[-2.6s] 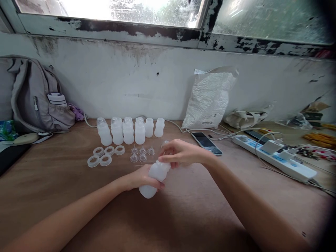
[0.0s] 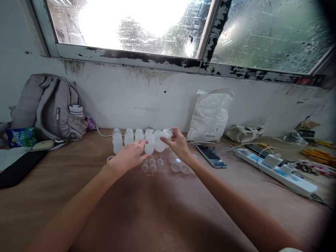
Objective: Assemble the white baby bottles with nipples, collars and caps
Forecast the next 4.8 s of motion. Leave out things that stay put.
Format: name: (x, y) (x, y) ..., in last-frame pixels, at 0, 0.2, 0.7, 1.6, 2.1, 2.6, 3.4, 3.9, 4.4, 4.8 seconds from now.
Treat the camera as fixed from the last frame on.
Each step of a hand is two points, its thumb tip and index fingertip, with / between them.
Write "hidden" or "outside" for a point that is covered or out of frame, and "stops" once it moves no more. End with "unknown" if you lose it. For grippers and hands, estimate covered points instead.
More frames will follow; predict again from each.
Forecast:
white baby bottle: (162, 143) (157, 155) (157, 175) (160, 179) (161, 183) (158, 187) (153, 184) (154, 199) (155, 210) (157, 202)
white collar with nipple: (167, 134) (161, 146) (161, 160) (166, 164) (169, 170) (167, 173) (169, 185) (172, 195) (175, 203) (176, 201)
clear dome cap: (176, 167) (176, 167) (173, 172) (169, 156) (174, 164) (172, 167) (177, 186) (180, 194) (183, 202) (182, 201)
left hand: (153, 157)/(150, 145) (167, 162)/(161, 145) (169, 174)/(163, 166) (171, 181)/(167, 170) (171, 187)/(168, 180) (168, 191)/(168, 184) (152, 170)/(154, 170) (149, 181)/(151, 187) (151, 189)/(153, 197) (154, 182)/(156, 190)
right hand: (160, 140)/(166, 132) (161, 153)/(161, 144) (173, 173)/(169, 169) (166, 143)/(168, 152) (163, 155)/(163, 166) (163, 160)/(162, 165) (169, 174)/(166, 174) (172, 177)/(163, 183) (172, 185)/(161, 190) (171, 185)/(164, 187)

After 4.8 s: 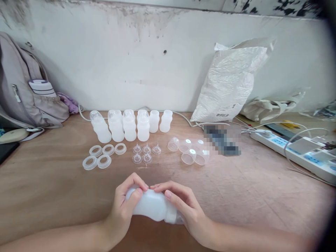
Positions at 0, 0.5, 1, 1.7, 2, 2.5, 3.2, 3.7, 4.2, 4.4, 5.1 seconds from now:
white baby bottle: (148, 204) (145, 183) (163, 124) (154, 131) stops
white collar with nipple: (171, 211) (165, 193) (172, 108) (154, 119) stops
clear dome cap: (180, 216) (176, 197) (176, 100) (154, 115) stops
clear silicone nipple: (148, 158) (148, 158) (148, 158) (148, 158) (148, 158) (148, 158) (151, 163) (158, 168) (158, 168) (158, 169) (149, 186)
white collar ring: (120, 148) (120, 148) (120, 148) (120, 148) (120, 148) (120, 148) (120, 148) (120, 148) (123, 154) (124, 157) (147, 186)
left hand: (141, 186)/(144, 195) (143, 176)/(144, 175) (140, 170)/(140, 162) (144, 177)/(145, 172) (146, 184)/(148, 182) (146, 187)/(149, 186) (146, 186)/(150, 187) (137, 187)/(146, 185) (126, 160)/(125, 151) (128, 161)/(126, 159) (153, 198)/(155, 183)
right hand: (165, 192)/(156, 193) (173, 188)/(168, 177) (170, 110)/(170, 96) (157, 120)/(156, 111) (156, 120)/(157, 110) (161, 111)/(170, 99) (152, 165)/(153, 163) (157, 176)/(158, 170) (158, 176)/(159, 170) (158, 176)/(159, 170) (161, 185)/(153, 181)

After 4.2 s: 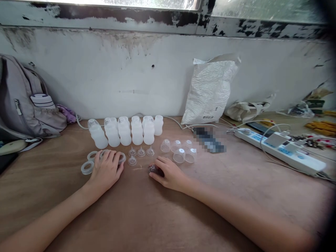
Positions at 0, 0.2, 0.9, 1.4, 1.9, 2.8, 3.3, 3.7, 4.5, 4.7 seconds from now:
clear silicone nipple: (152, 169) (153, 169) (143, 184) (144, 186) (145, 186) (144, 181) (146, 185) (148, 197) (143, 179) (137, 175)
white collar ring: (120, 158) (121, 160) (143, 185) (145, 188) (144, 188) (140, 182) (143, 185) (144, 198) (137, 182) (135, 181)
left hand: (123, 162)/(122, 155) (124, 163)/(122, 161) (147, 194)/(149, 179) (149, 202)/(148, 178) (147, 197)/(150, 184) (143, 189)/(145, 181) (145, 193)/(147, 179) (145, 213)/(142, 192) (141, 190)/(141, 177) (140, 188)/(135, 175)
right hand: (152, 174)/(153, 170) (152, 174)/(153, 170) (154, 182)/(147, 179) (152, 177)/(148, 176) (146, 188)/(149, 186) (149, 182)/(148, 185) (146, 186)/(155, 197) (150, 199)/(162, 206) (152, 180)/(152, 186) (156, 164)/(156, 166)

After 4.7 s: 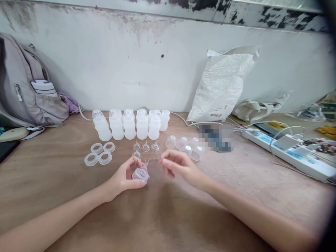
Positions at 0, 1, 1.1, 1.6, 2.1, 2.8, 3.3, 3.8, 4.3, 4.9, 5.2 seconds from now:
clear silicone nipple: (144, 170) (144, 169) (142, 168) (135, 156) (156, 163) (155, 162) (155, 163) stops
white collar ring: (140, 176) (141, 176) (139, 174) (135, 162) (155, 167) (155, 165) (155, 165) stops
white baby bottle: (165, 120) (163, 144) (159, 160) (153, 173) (151, 176) (153, 176) (153, 176) (152, 178) stops
left hand: (146, 183)/(141, 169) (141, 169)/(141, 167) (139, 167)/(141, 166) (138, 164)/(138, 149) (164, 180)/(163, 159) (151, 165)/(158, 154) (157, 177)/(157, 157) (144, 162)/(152, 153) (147, 170)/(153, 153) (142, 166)/(156, 154) (149, 170)/(157, 155)
right hand: (165, 160)/(163, 162) (171, 135)/(178, 121) (164, 155)/(169, 140) (147, 190)/(149, 175) (150, 188)/(149, 176) (147, 191)/(147, 175) (147, 191)/(148, 177) (147, 193)/(146, 174) stops

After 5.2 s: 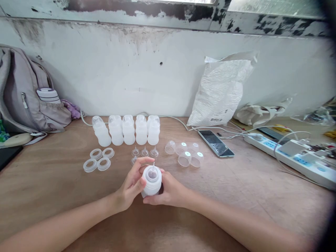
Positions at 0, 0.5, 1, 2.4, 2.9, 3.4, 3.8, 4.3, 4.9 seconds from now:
clear silicone nipple: (152, 173) (153, 172) (152, 172) hidden hidden hidden (139, 167) (144, 170) (144, 168)
white collar ring: (152, 176) (153, 175) (152, 175) (152, 239) (146, 204) (142, 182) (139, 170) (143, 172) (143, 172)
white baby bottle: (151, 187) (151, 186) (150, 187) hidden hidden hidden (142, 184) stops
clear dome cap: (170, 147) (170, 147) (170, 147) (170, 147) (170, 147) (170, 147) (171, 148) (164, 138) (141, 167)
left hand: (145, 178)/(154, 162) (144, 173)/(154, 163) (146, 182)/(153, 166) outside unknown

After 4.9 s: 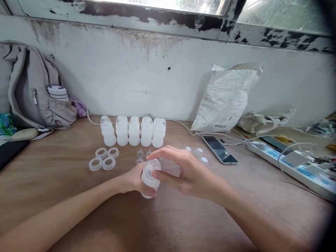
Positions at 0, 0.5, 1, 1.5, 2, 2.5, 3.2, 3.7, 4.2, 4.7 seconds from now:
clear silicone nipple: (151, 170) (152, 172) (173, 173) (186, 206) (190, 222) (193, 196) (234, 85) hidden hidden hidden
white collar ring: (150, 174) (151, 175) (167, 175) (177, 204) (182, 222) (186, 198) (223, 91) (176, 119) (173, 122) (172, 123)
white baby bottle: (148, 186) (148, 186) (151, 180) (155, 200) (157, 224) (166, 208) (196, 107) (172, 129) (171, 131) (169, 132)
clear dome cap: (154, 168) (155, 171) (175, 174) (188, 207) (192, 221) (195, 196) (237, 84) (177, 115) (175, 118) (174, 119)
left hand: (156, 194)/(159, 174) (155, 193)/(158, 175) (159, 191)/(155, 168) (156, 185)/(155, 188) (155, 221)/(163, 233) (158, 220)/(174, 207) (162, 189)/(159, 170) (160, 187)/(160, 175) (159, 188)/(161, 176) (160, 189)/(162, 178)
right hand: (155, 174)/(148, 162) (156, 174)/(154, 169) (178, 169)/(180, 169) (175, 181)/(175, 194) (175, 196)/(176, 210) (181, 170)/(182, 179) (222, 87)/(225, 80) (175, 117)/(174, 111) (176, 120)/(173, 113) (174, 120)/(172, 113)

